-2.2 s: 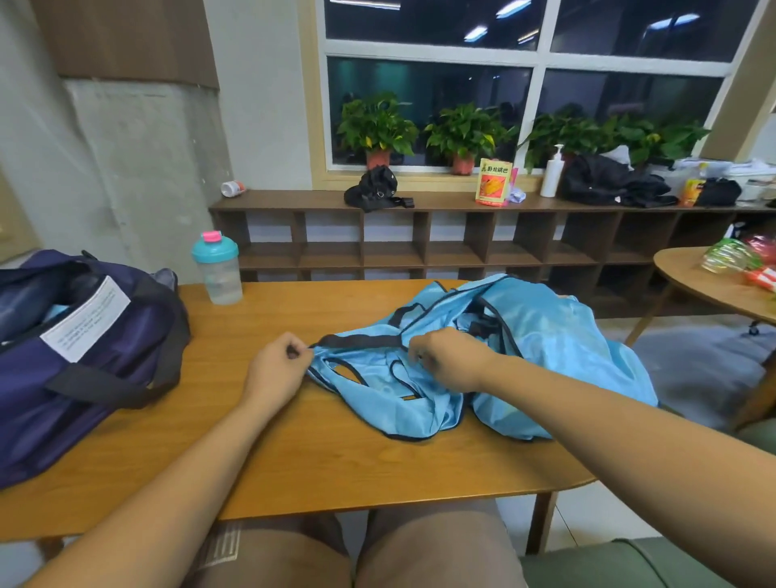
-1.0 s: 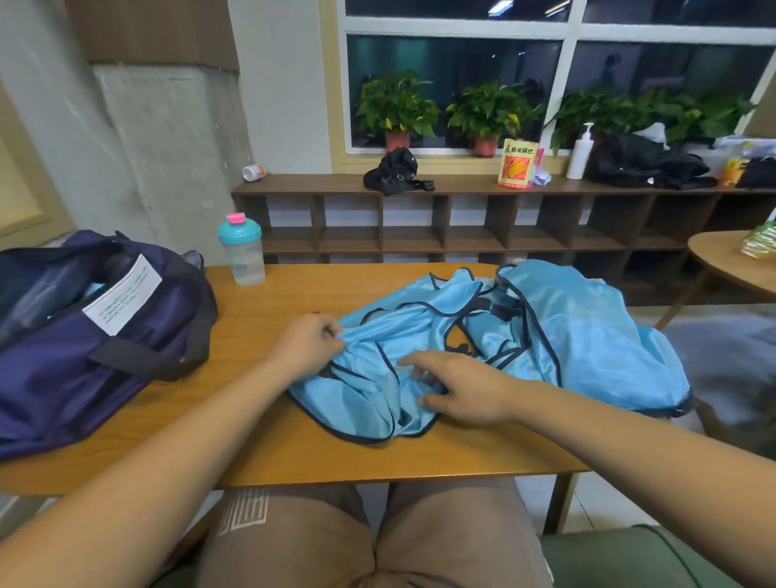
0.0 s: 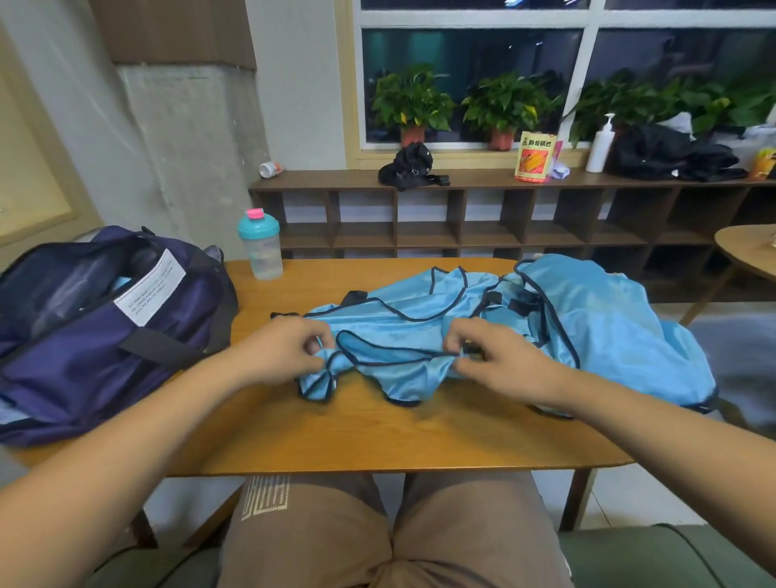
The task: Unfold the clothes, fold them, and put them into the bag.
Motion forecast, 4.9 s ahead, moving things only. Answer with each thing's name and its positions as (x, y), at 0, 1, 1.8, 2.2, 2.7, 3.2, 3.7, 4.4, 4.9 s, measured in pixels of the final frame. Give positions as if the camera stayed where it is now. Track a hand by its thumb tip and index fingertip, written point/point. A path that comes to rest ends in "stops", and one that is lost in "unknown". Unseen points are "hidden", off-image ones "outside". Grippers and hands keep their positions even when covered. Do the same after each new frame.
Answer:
light blue sports bib with black trim: (394, 333) (379, 274) (375, 210) (368, 168) (375, 248) (373, 358) (375, 375) (374, 366) (373, 360)
left hand: (318, 362)/(329, 356) (276, 117)/(272, 133) outside outside outside (292, 157)/(284, 164) (321, 235)/(315, 240) (320, 261)/(315, 256) (322, 281)/(314, 279)
right hand: (454, 365)/(459, 361) (513, 234)/(530, 222) outside outside outside (447, 168)/(452, 174) (433, 237)/(427, 242) (418, 261)/(418, 260) (415, 283)/(412, 279)

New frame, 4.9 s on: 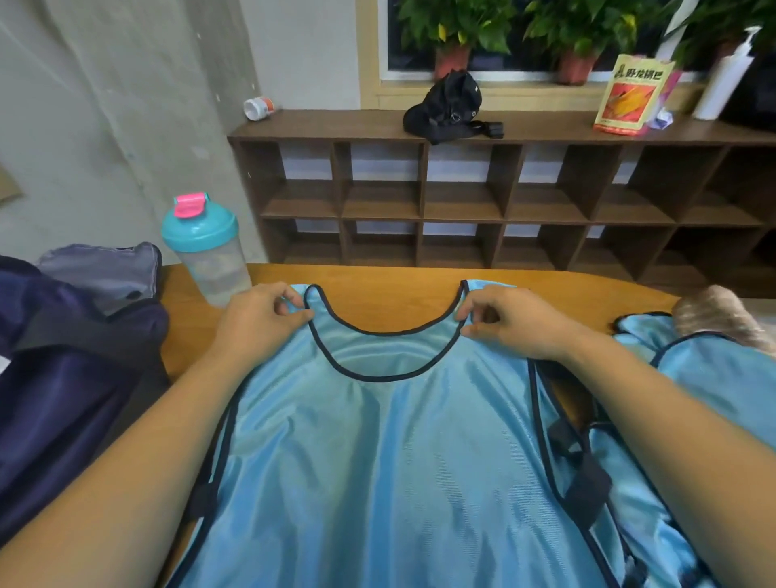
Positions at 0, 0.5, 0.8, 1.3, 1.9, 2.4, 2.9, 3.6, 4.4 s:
light blue sports bib with black trim: (388, 467) (389, 464) (392, 460) (387, 446) (384, 462) (389, 454) (384, 456) (393, 441) (411, 443)
left hand: (310, 313)/(297, 310) (298, 317)/(300, 321) (319, 327)/(322, 320) (308, 281)/(311, 284) (332, 360)/(328, 339) (337, 325)/(327, 309) (339, 335)/(336, 295) (433, 284)/(427, 293) (444, 267)/(438, 275)
right hand: (463, 329)/(458, 322) (476, 293)/(474, 293) (471, 308)/(472, 309) (482, 280)/(483, 284) (451, 342)/(451, 333) (449, 324)/(461, 315) (459, 323)/(454, 306) (497, 288)/(514, 289) (523, 290)/(518, 269)

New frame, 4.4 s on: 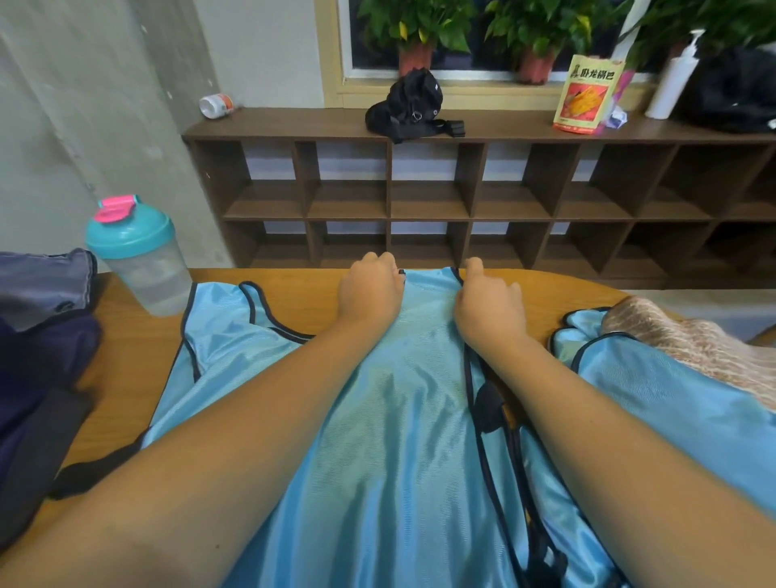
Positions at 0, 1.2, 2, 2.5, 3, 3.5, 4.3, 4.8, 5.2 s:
light blue sports bib with black trim: (364, 449) (335, 464) (313, 459) (329, 469) (328, 500) (324, 503) (337, 495) (331, 462) (319, 497)
left hand: (397, 268)/(391, 276) (181, 308)/(172, 319) (204, 317)/(184, 320) (178, 316)/(169, 319) (187, 373)/(166, 388) (176, 357)/(172, 341) (285, 390)/(266, 340) (293, 346)/(277, 310) (296, 446)/(300, 379)
right hand: (472, 289)/(469, 268) (305, 293)/(310, 301) (259, 290)/(267, 296) (253, 306)/(257, 299) (272, 391)/(283, 371) (281, 378)/(298, 351) (410, 359)/(441, 310) (379, 367)/(401, 323) (339, 444)/(357, 373)

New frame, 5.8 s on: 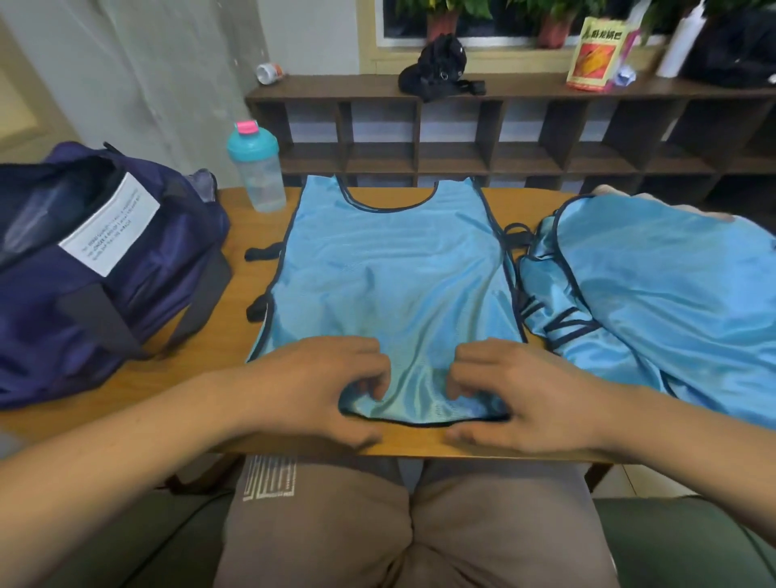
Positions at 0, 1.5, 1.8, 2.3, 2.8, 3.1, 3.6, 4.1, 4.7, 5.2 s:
light blue sports bib with black trim: (394, 291) (385, 253) (392, 256) (394, 282) (394, 294) (392, 300) (391, 302) (386, 306) (393, 297) (390, 308)
left hand: (379, 437)/(375, 397) (434, 309)/(407, 298) (395, 327)/(392, 317) (297, 332)/(296, 325) (315, 412)/(332, 383) (276, 377)/(287, 371) (250, 382)/(264, 363) (242, 411)/(264, 410) (293, 287)/(298, 265) (339, 402)/(352, 331)
right hand: (450, 426)/(457, 399) (443, 278)/(461, 263) (461, 301)/(461, 283) (517, 335)/(506, 325) (549, 398)/(529, 381) (540, 409)/(536, 393) (550, 403)/(544, 404) (533, 414)/(543, 414) (475, 273)/(485, 250) (471, 392)/(460, 320)

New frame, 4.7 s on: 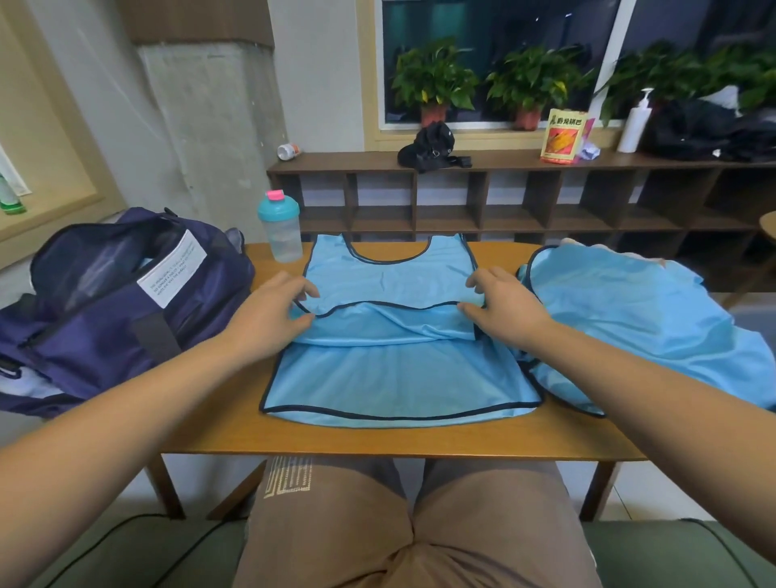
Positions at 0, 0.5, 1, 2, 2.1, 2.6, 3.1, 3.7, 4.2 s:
left hand: (312, 318)/(317, 300) (350, 410)/(361, 353) (335, 482)/(362, 423) (318, 302)/(315, 286) (317, 311)/(313, 290) (290, 321)/(291, 313) (288, 295)/(295, 289) (289, 410)/(290, 409) (364, 353)/(360, 328)
right hand: (461, 307)/(469, 289) (459, 401)/(449, 344) (497, 457)/(471, 404) (459, 303)/(465, 293) (453, 309)/(465, 290) (477, 288)/(479, 289) (526, 295)/(535, 297) (543, 417)/(538, 414) (445, 358)/(446, 336)

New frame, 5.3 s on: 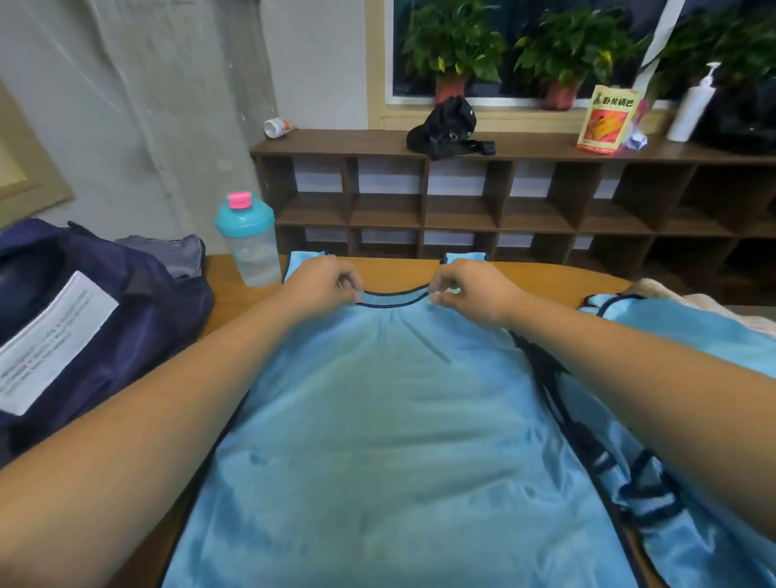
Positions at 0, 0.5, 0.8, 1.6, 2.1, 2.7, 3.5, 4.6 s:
light blue sports bib with black trim: (394, 418) (392, 398) (395, 397) (398, 396) (393, 395) (396, 395) (393, 418) (398, 549)
left hand: (353, 295)/(358, 295) (366, 307)/(364, 299) (365, 303)/(361, 299) (352, 286)/(355, 289) (342, 260)/(338, 248) (322, 256)/(313, 248) (321, 219)/(315, 215) outside
right hand: (435, 297)/(433, 296) (419, 300)/(422, 294) (426, 290)/(428, 293) (435, 284)/(436, 285) (453, 258)/(452, 257) (454, 262)/(458, 251) (483, 239)/(470, 214) outside

